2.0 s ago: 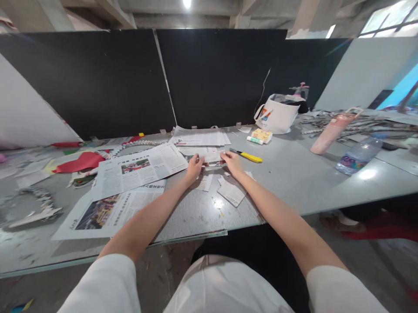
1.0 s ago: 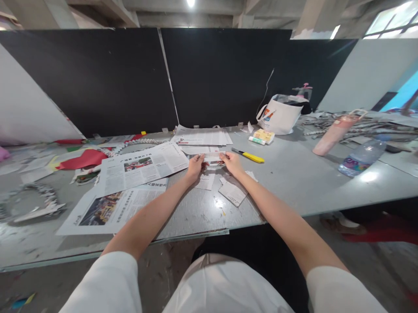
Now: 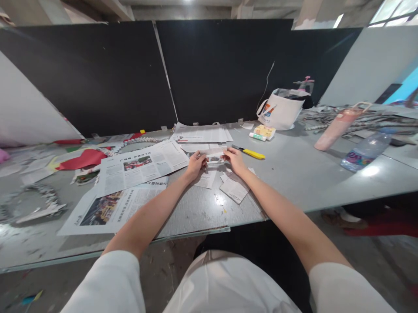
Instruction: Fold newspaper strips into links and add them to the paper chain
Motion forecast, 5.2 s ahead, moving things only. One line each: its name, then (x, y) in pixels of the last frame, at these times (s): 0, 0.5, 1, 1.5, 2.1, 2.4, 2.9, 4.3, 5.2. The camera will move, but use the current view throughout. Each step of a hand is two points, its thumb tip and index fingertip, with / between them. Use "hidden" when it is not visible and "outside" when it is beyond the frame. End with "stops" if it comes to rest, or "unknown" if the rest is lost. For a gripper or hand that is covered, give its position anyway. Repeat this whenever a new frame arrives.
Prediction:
folded newspaper strip: (215, 153) (218, 155) (218, 155) (215, 155) (219, 151) (223, 152) (220, 155) (217, 155) (222, 153)
left hand: (207, 155)/(204, 157) (210, 161)/(210, 159) (217, 160)/(217, 162) unknown
right hand: (223, 151)/(222, 154) (226, 152)/(224, 153) (220, 152)/(218, 151) (216, 152)/(219, 161) (225, 145)/(225, 157) (215, 152)/(219, 158) (225, 146)/(229, 156) (220, 148)/(216, 154) (230, 141)/(225, 148)

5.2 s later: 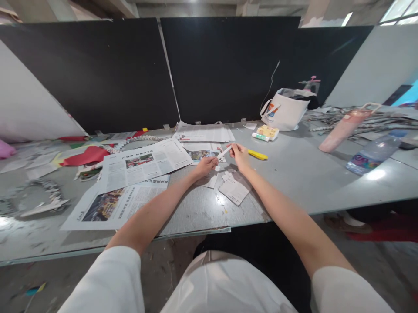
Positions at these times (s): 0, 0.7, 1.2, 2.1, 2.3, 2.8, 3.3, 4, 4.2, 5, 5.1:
folded newspaper strip: (224, 152) (225, 153) (224, 149) (218, 156) (219, 156) (219, 156) (219, 156) (216, 156) stops
right hand: (232, 140)/(227, 147) (231, 141)/(228, 150) (219, 150)/(218, 156) (220, 156)/(213, 156) (221, 152)/(215, 154) (219, 149)/(226, 160) (219, 150)/(225, 161) (215, 157)/(220, 165) (216, 155)/(220, 165) (214, 157)/(215, 160) (214, 157)/(214, 157)

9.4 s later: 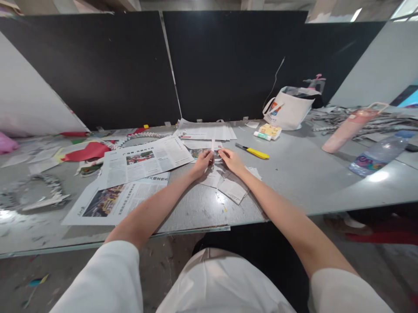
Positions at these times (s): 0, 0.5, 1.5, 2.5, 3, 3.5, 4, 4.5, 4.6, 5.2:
folded newspaper strip: (213, 146) (216, 152) (215, 153) stops
right hand: (219, 151)/(216, 155) (218, 152)/(213, 150) (217, 154)/(211, 151) (218, 151)/(221, 158) (217, 151)/(222, 158) (215, 155)/(218, 157) (215, 154)/(222, 160) stops

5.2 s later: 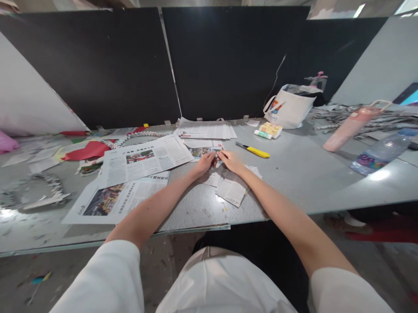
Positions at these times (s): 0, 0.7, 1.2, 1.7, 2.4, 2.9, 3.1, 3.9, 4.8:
folded newspaper strip: (216, 155) (217, 155) (208, 152) (206, 152) (205, 152) (210, 153) stops
short newspaper link chain: hidden hidden (213, 165) (213, 165) (211, 166) (215, 158) (215, 157) (219, 153) (216, 153)
left hand: (218, 150)/(216, 162) (221, 153)/(216, 164) (206, 143)/(209, 154) (203, 143)/(206, 153) (204, 146)/(206, 153) (211, 151)/(213, 155) unknown
right hand: (217, 153)/(220, 161) (218, 152)/(221, 163) (219, 152)/(217, 157) (213, 167)/(216, 170) (207, 172)/(209, 165) (213, 160)/(210, 156) (215, 156)/(213, 154) (221, 151)/(221, 154) (215, 155)/(219, 156)

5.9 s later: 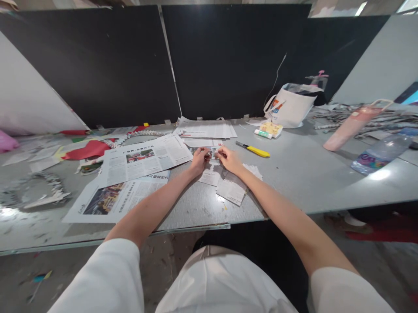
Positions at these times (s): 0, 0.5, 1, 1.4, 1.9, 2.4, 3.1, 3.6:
left hand: (211, 149)/(207, 151) (214, 148)/(211, 152) (213, 150)/(212, 150) (213, 151)/(212, 150) (214, 151)/(213, 150) (215, 151)/(214, 150) stops

